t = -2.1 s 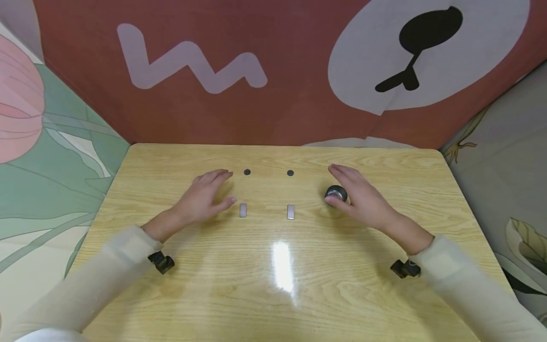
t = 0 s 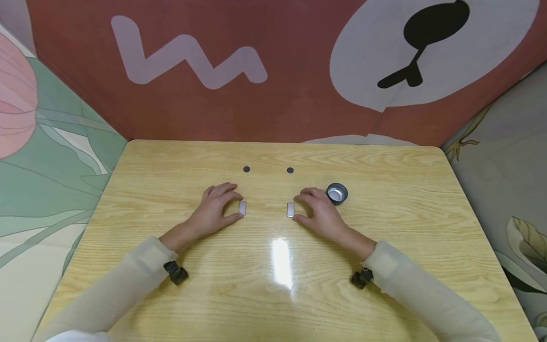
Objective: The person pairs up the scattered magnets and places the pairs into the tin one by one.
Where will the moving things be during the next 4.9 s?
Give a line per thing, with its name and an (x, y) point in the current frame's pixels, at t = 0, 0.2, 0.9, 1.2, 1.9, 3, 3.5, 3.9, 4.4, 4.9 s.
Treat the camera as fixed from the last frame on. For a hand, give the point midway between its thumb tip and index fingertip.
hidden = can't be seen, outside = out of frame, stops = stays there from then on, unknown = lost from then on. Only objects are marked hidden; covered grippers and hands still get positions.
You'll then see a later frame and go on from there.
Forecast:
rectangular silver magnet: (243, 208) (243, 208) (244, 208) (244, 207) (246, 206) (252, 205) (255, 205) (258, 204) (261, 203) (264, 202)
rectangular silver magnet: (291, 210) (290, 209) (290, 209) (290, 209) (289, 209) (286, 206) (284, 206) (282, 204) (280, 203) (277, 203)
left hand: (244, 208) (243, 210) (244, 209) (245, 208) (247, 207) (253, 205) (257, 205) (260, 205) (263, 204) (266, 203)
right hand: (296, 209) (296, 210) (294, 211) (293, 211) (293, 210) (289, 209) (287, 207) (284, 206) (283, 205) (280, 204)

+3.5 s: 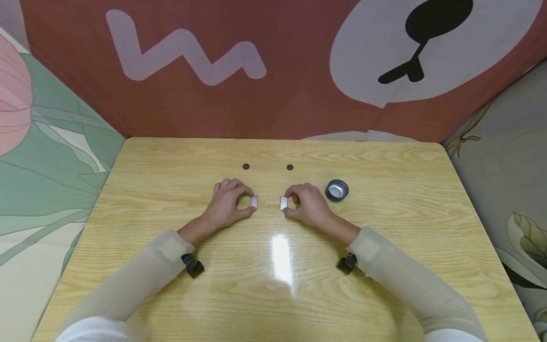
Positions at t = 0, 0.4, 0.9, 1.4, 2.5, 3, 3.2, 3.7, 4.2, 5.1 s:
rectangular silver magnet: (255, 202) (258, 202) (260, 201) (263, 200) stops
rectangular silver magnet: (284, 203) (282, 202) (279, 201) (277, 200) stops
left hand: (256, 203) (260, 203) (262, 202) (266, 201) (268, 201) (272, 201) stops
right hand: (286, 205) (284, 203) (282, 202) (280, 202) (277, 202) (277, 202) (277, 203) (279, 197) (289, 191) (315, 180)

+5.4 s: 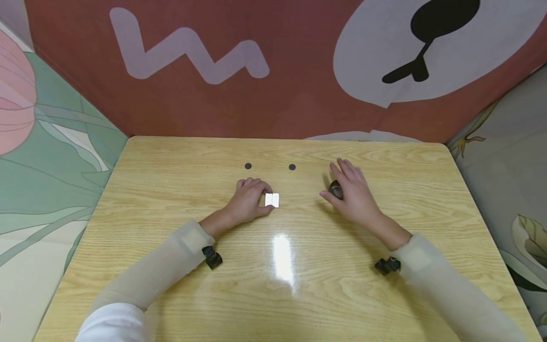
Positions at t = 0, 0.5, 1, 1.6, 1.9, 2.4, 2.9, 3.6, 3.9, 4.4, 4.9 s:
rectangular silver magnet: (268, 199) (269, 200) (268, 200) (269, 200) (269, 199) (270, 198) (271, 197) (272, 193) (275, 192) (285, 186) (302, 181)
rectangular silver magnet: (275, 199) (276, 200) (275, 200) (275, 200) (276, 200) (277, 200) (278, 199) (279, 194) (282, 193) (292, 186) (308, 181)
left hand: (275, 201) (275, 201) (275, 201) (275, 202) (275, 201) (276, 200) (276, 196) (277, 191) (281, 190) (290, 184) (307, 178)
right hand: (330, 179) (342, 180) (344, 183) (345, 184) unknown

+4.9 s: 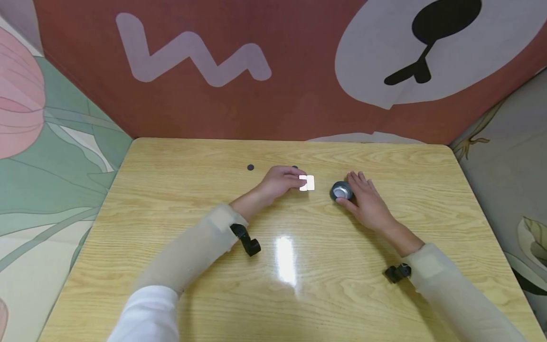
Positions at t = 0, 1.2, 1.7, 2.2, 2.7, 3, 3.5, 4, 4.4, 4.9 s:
rectangular silver magnet: (303, 182) (331, 181) (335, 185) (334, 186) (336, 187) hidden hidden hidden hidden hidden
rectangular silver magnet: (310, 182) (339, 182) (342, 186) (340, 186) (342, 187) stops
left hand: (309, 179) (337, 177) (342, 181) (340, 183) (345, 184) (345, 184) (343, 186) stops

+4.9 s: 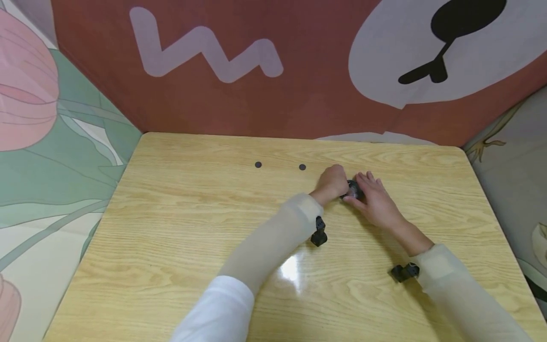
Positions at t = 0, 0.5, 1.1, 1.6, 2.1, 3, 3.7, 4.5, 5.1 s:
left hand: (349, 186) (350, 188) (351, 190) (350, 185) (348, 169) unknown

